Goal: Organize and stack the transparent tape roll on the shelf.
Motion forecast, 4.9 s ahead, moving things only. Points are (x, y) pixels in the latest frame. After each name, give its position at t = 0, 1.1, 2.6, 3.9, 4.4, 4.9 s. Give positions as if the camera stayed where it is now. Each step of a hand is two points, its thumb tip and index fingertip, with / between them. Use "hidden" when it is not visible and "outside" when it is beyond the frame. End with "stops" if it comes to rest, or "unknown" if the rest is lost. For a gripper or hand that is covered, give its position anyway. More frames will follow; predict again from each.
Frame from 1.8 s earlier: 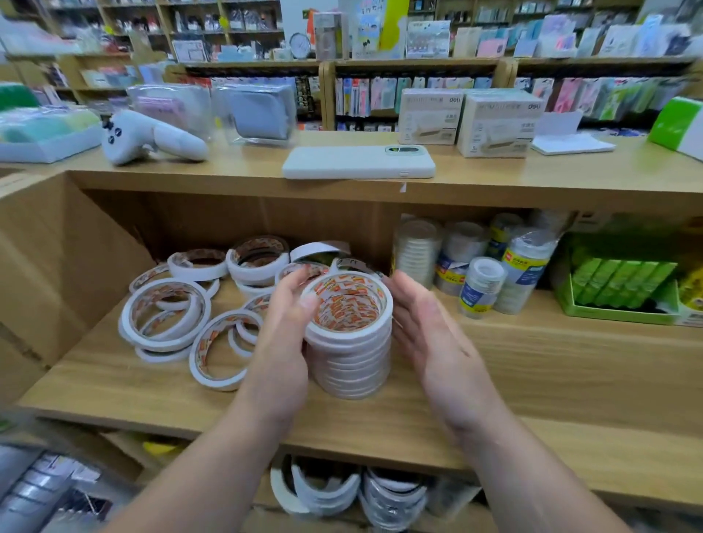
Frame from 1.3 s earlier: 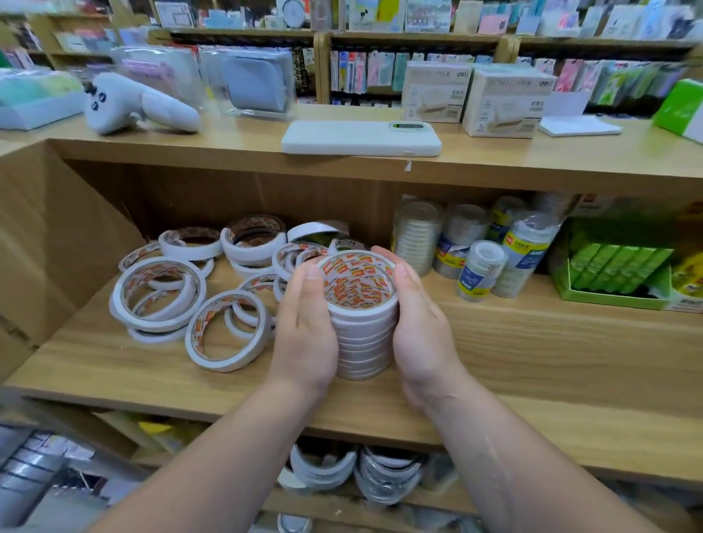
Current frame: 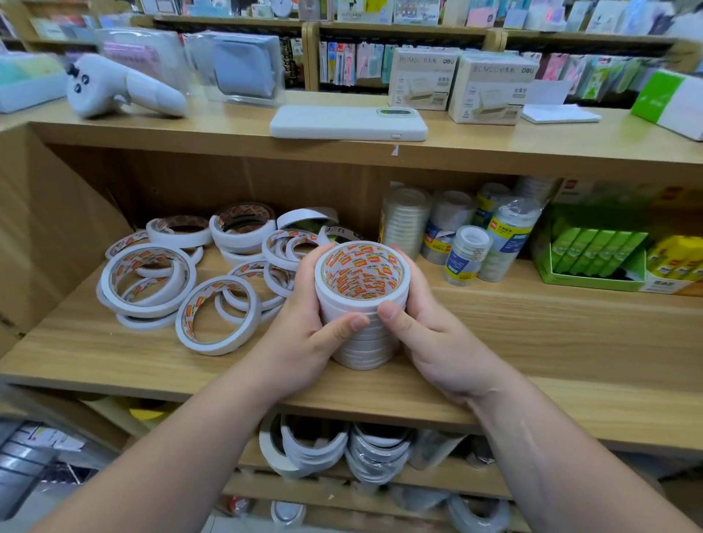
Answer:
tall stack of white tape rolls: (362, 304) (449, 291) stops
white tape roll with orange core: (148, 279) (148, 279) (119, 267) (72, 291) (228, 320) (301, 329)
white tape roll with orange core: (341, 235) (341, 235) (238, 267) (194, 320) (295, 339) (295, 349)
white tape roll with orange core: (218, 314) (218, 314) (218, 314) (207, 332) (299, 351) hidden
left hand: (374, 308)/(339, 246) (420, 245)/(411, 222) (125, 296)/(134, 229) (79, 316)/(82, 250) (239, 379)/(243, 262) (302, 399)/(298, 276)
right hand: (376, 308)/(381, 258) (494, 263)/(481, 241) (244, 306)/(248, 294) (180, 367)/(203, 270) (289, 405)/(338, 290) (305, 402)/(348, 295)

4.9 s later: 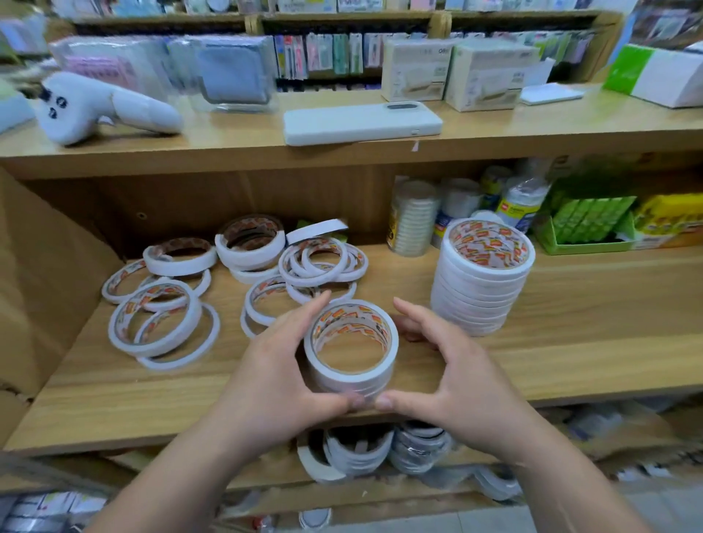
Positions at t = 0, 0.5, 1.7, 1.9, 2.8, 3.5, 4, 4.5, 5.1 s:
white tape roll with orange core: (351, 340) (371, 341) (369, 335) (369, 335) hidden hidden hidden hidden hidden
white tape roll with orange core: (351, 360) (370, 359) (369, 350) (369, 350) hidden hidden hidden hidden hidden
short stack of white tape rolls: (351, 354) (366, 350) (365, 346) (368, 346) (383, 337) (391, 336) (391, 337) (386, 332) (386, 332)
wide white tape roll: (316, 231) (316, 231) (328, 219) (353, 290) (385, 319) (390, 315) stops
green glue stick: hidden hidden (349, 233) (349, 233) (349, 233) (345, 235) (341, 231) (390, 236) outside
left hand: (369, 409)/(335, 285) (399, 414)/(349, 291) (313, 242)/(317, 235) (335, 325)/(342, 320) (393, 376)/(355, 271) (344, 238)/(329, 240) (346, 243)/(347, 227) (409, 239)/(412, 237) outside/(675, 269)
right hand: (377, 412)/(391, 297) (388, 396)/(392, 314) (382, 388)/(401, 307) (384, 382)/(403, 307) (393, 375)/(413, 285) (372, 392)/(420, 280) (372, 389)/(422, 281) (437, 298)/(459, 251) outside

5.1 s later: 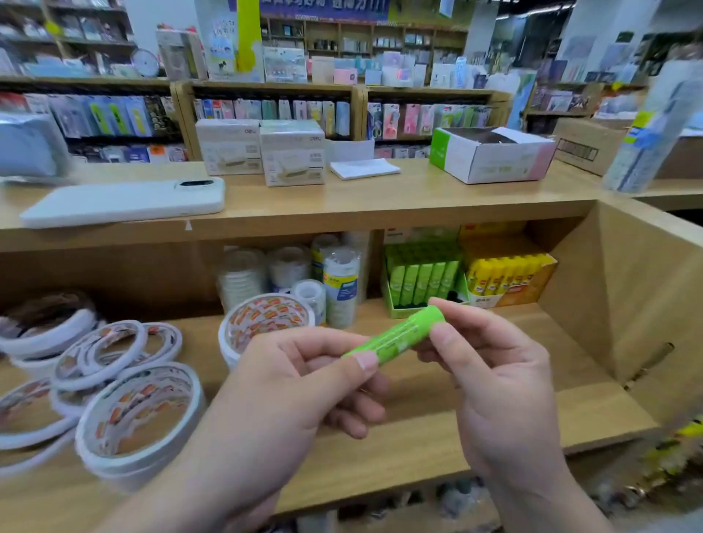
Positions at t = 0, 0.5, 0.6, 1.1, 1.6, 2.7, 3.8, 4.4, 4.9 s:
short stack of white tape rolls: (143, 425) (143, 425) (143, 425) (143, 425) (143, 425) (143, 425) (143, 426) (164, 418) (122, 392)
wide white tape roll: (141, 412) (141, 412) (141, 412) (141, 412) (141, 412) (141, 412) (126, 412) (151, 404) (110, 378)
green glue stick: (395, 337) (485, 315) (485, 316) (474, 272) (460, 281) (462, 283) hidden hidden hidden
pair of thin white tape rolls: (101, 354) (101, 354) (101, 354) (101, 354) (101, 354) (101, 354) (101, 354) (89, 351) outside
left hand: (395, 371)/(384, 356) (463, 328)/(471, 339) (465, 326)/(473, 343) (417, 317)/(408, 298) (404, 324)/(401, 315) (422, 348)/(412, 336) (50, 422)/(39, 352) (103, 371)/(103, 372) outside
right hand: (430, 328)/(428, 306) (497, 302)/(497, 293) (495, 297)/(497, 292) (481, 262)/(484, 259) (461, 268)/(462, 262) (446, 287)/(448, 274) (84, 515)/(167, 395) (93, 506)/(198, 377) (62, 460)/(141, 364)

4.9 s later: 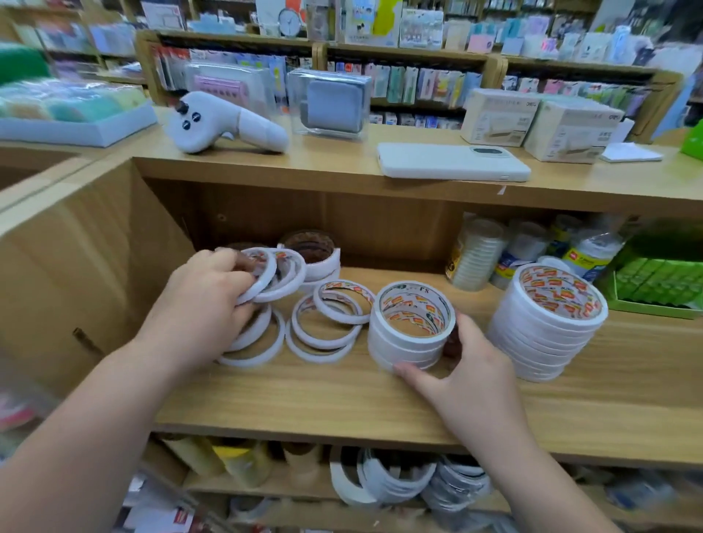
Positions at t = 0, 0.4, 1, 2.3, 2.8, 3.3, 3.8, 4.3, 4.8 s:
short stack of white tape rolls: (411, 326) (404, 318) (408, 294) (404, 269) (404, 272) (404, 272) (402, 266) stops
wide white tape roll: (414, 313) (406, 304) (410, 279) (408, 249) hidden hidden hidden hidden hidden
pair of thin white tape rolls: (269, 275) (247, 273) (217, 284) stops
wide white tape roll: (310, 254) (310, 254) (310, 254) (379, 247) (402, 242) (407, 241) stops
wide white tape roll: hidden hidden (299, 260) (299, 260) (299, 260) (299, 260) (307, 261) (341, 238) (407, 229)
thin white tape roll: (344, 301) (344, 301) (306, 301) (331, 292) stops
left hand: (248, 307)/(247, 297) (327, 350)/(315, 285) (292, 347)/(309, 320) (396, 269)/(349, 213) (416, 262)/(379, 248) (409, 274)/(376, 249) (333, 269)/(290, 262) (360, 258)/(321, 242) (422, 250)/(382, 234)
right hand: (393, 369)/(434, 307) (375, 366)/(436, 284) (387, 332)/(450, 270) (406, 319)/(434, 283) (420, 299)/(427, 258) (419, 298)/(423, 254) (407, 298)/(428, 264) (413, 296)/(430, 259) (419, 293)/(445, 258)

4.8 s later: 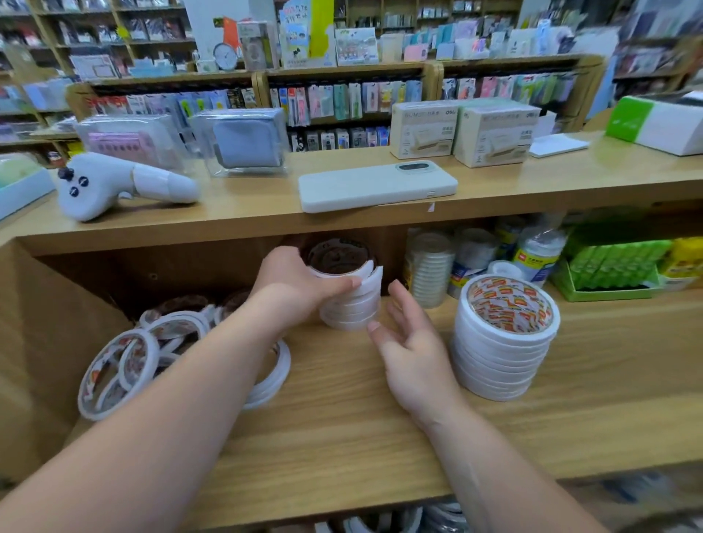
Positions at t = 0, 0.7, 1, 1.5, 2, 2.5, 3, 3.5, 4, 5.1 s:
wide white tape roll: (236, 306) (236, 306) (236, 306) (236, 306) (244, 308) (311, 259) (337, 253) (345, 250) (337, 251) (337, 252)
left hand: (363, 279)/(323, 267) (362, 289)/(315, 271) (357, 294)/(317, 281) (276, 286)/(245, 283) (292, 302)/(248, 309) (336, 270)/(294, 268) (362, 278)/(308, 262) (344, 278)/(318, 271) (336, 274)/(324, 271) (343, 271)/(330, 263)
right hand: (370, 323)/(392, 280) (367, 327)/(380, 274) (367, 328)/(375, 277) (357, 325)/(377, 284) (358, 327)/(372, 283) (368, 325)/(378, 276) (369, 320)/(382, 270) (358, 296)/(371, 258) (355, 263)/(369, 257) (359, 260)/(361, 273)

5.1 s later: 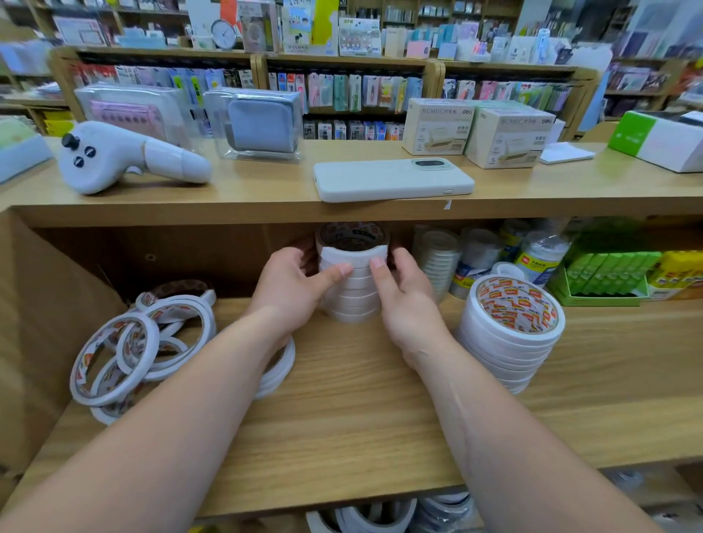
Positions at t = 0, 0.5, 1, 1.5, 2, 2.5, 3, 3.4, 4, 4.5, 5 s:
tall stack of white tape rolls: (511, 332) (511, 332) (511, 332) (511, 332) (512, 344) (374, 349) (358, 345) (363, 361) (363, 355) (360, 349) (358, 346)
short stack of white tape rolls: (351, 286) (354, 285) (355, 285) (358, 268) stops
thin white tape roll: (266, 357) (266, 357) (266, 357) (266, 357) (266, 357) (253, 357) (261, 314) (367, 307) (361, 306) stops
left hand: (353, 263)/(339, 255) (347, 252)/(335, 247) (349, 280)/(329, 265) (383, 315)/(370, 284) (466, 345)/(444, 309) (284, 399)/(256, 292) (287, 355)/(265, 272) (400, 350)/(365, 257) (385, 363)/(347, 253) (374, 374)/(331, 264) (354, 360)/(313, 279)
right hand: (371, 253)/(371, 267) (368, 272)/(372, 263) (358, 283)/(373, 262) (501, 293)/(489, 279) (473, 405)/(496, 312) (362, 411)/(388, 302) (349, 409)/(385, 313) (352, 403)/(384, 318) (385, 336)/(398, 277) (384, 350)/(399, 281) (375, 360)/(400, 292)

